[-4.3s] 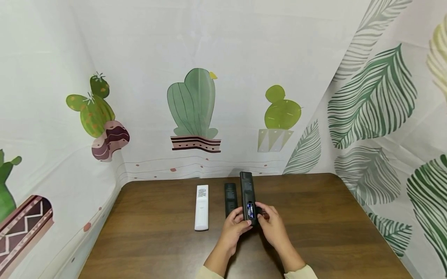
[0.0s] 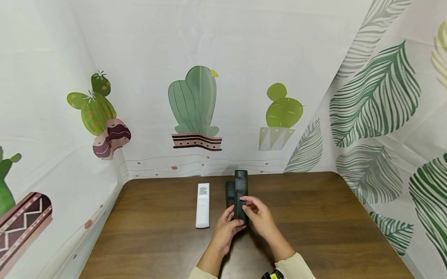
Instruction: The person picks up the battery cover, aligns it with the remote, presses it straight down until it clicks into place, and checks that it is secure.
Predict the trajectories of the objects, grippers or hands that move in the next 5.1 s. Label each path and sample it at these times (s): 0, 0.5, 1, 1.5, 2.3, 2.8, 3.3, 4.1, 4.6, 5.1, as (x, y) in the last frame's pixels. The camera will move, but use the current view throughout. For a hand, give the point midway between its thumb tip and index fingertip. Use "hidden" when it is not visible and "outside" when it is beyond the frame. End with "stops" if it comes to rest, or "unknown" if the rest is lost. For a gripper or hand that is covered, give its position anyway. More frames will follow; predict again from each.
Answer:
right hand: (244, 204) (244, 204) (244, 204) (244, 204) (249, 197) (250, 197) stops

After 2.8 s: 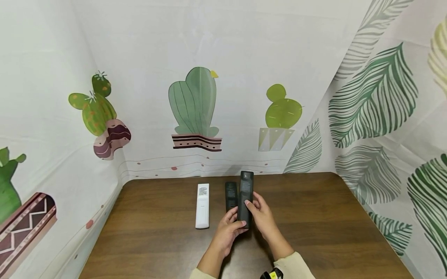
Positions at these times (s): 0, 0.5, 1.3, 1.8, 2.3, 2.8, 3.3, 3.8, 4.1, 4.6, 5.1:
large black remote control: (245, 199) (247, 200) (247, 201) (247, 202) (248, 202) (249, 201) (253, 200) (256, 200) (258, 200) stops
black battery cover: (244, 212) (245, 213) (246, 214) (247, 215) (247, 215) (248, 215) (253, 213) (258, 213) stops
left hand: (244, 215) (247, 216) (247, 217) (247, 218) (247, 217) (248, 217) (249, 217) (251, 217) (253, 219) (257, 224) (259, 224)
right hand: (250, 197) (249, 198) (249, 199) (249, 199) (252, 200) (254, 199) (258, 198) (262, 198) (264, 198) stops

